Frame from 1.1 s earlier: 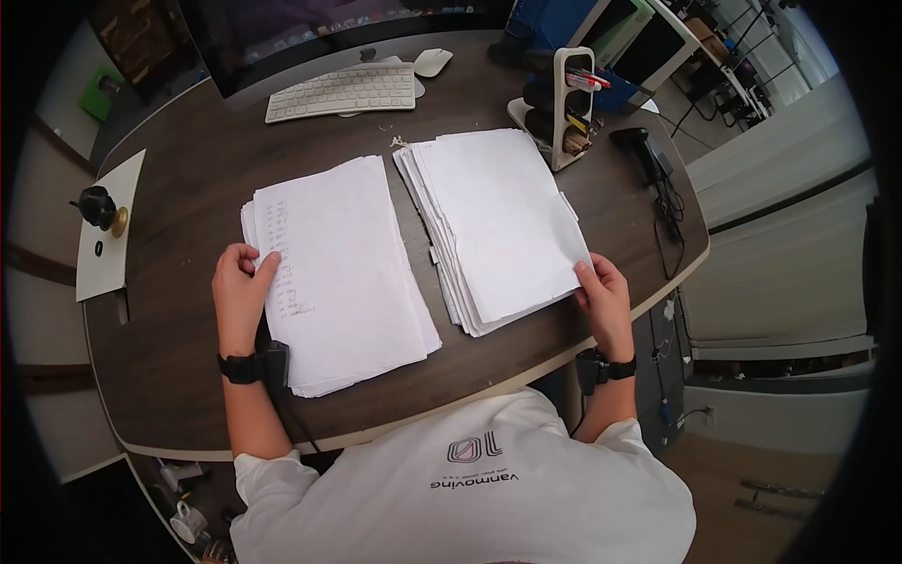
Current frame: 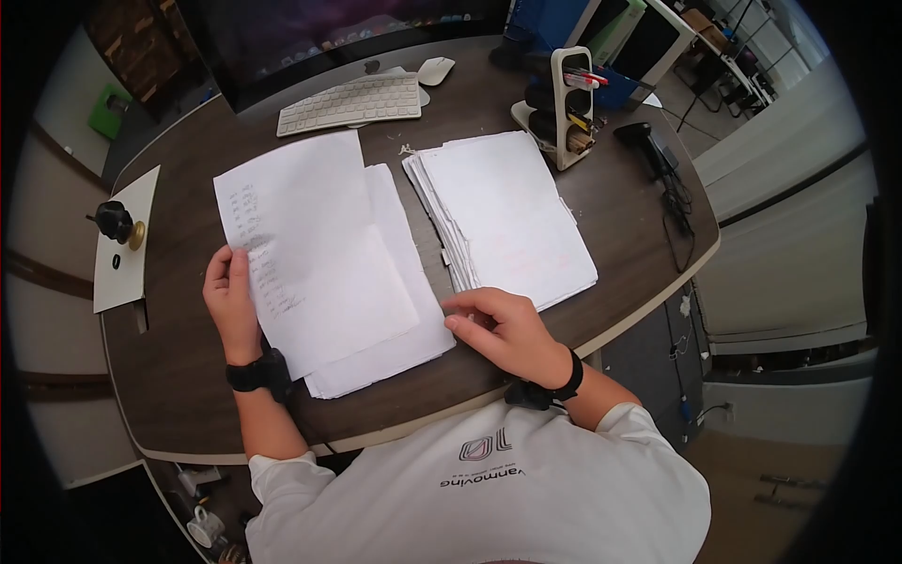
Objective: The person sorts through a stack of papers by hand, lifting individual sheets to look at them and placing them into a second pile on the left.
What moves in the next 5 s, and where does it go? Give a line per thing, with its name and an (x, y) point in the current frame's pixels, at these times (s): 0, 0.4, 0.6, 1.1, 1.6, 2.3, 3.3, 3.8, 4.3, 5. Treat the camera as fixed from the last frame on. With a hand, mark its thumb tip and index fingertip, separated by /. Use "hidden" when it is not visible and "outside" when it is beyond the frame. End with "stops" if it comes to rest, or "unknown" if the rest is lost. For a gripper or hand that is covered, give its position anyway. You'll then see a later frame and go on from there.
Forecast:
white sheet with a column of handwriting: (313, 251) (345, 256) (411, 235) (504, 224) (504, 224) hidden hidden hidden hidden hidden
white sheet with pink scribbles and black notes: hidden hidden (302, 303) (322, 262) (318, 249) (509, 223) (500, 229) (508, 222) stops
blank white sheet: hidden hidden hidden (417, 280) (417, 280) (417, 280) (417, 280) (417, 280) (417, 280) (345, 284)
left hand: (239, 251)/(243, 243) (258, 269)/(264, 242) (256, 258)/(262, 244) (259, 254)/(257, 258) (253, 248)/(257, 244) (312, 268)/(315, 250) (475, 213)/(425, 186) (484, 156)/(463, 124) (417, 147)/(404, 117) (268, 252)/(261, 233)
right hand: (453, 325)/(449, 304) (437, 335)/(436, 314) (515, 262)/(508, 255) (579, 238)/(581, 227) (571, 241)/(587, 219) (586, 259)/(590, 240) (532, 190)/(537, 173) (560, 329)/(547, 281) (545, 332)/(537, 292) (404, 271)/(396, 228)

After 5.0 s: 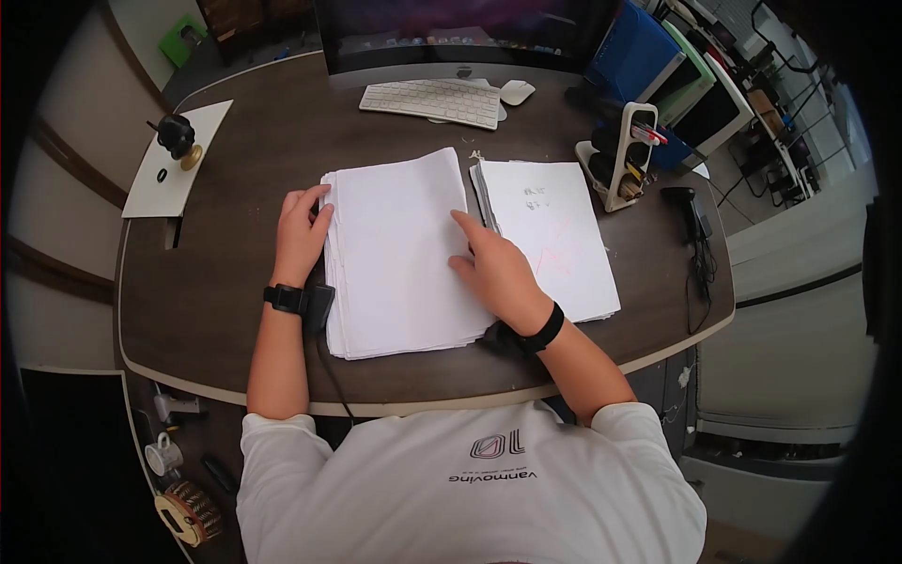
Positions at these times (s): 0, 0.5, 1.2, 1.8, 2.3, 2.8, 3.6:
blank white sheet: (402, 254) (507, 218) (548, 242) (550, 230) (550, 230) hidden hidden
blank white sheet: hidden (397, 259) (397, 259) (391, 253) (413, 235) (551, 233) (545, 247)
left hand: (329, 207)/(327, 188) (348, 216)/(330, 194) (349, 228)/(332, 194) (334, 211)/(328, 201) (324, 202)/(317, 174) (350, 224)/(337, 199) (352, 226)/(341, 208)
right hand: (456, 259)/(460, 218) (573, 228)/(567, 210) (600, 250)/(598, 231) (513, 274)/(514, 246) (489, 261)/(486, 252) (610, 230)/(603, 225) (599, 247)/(606, 232)

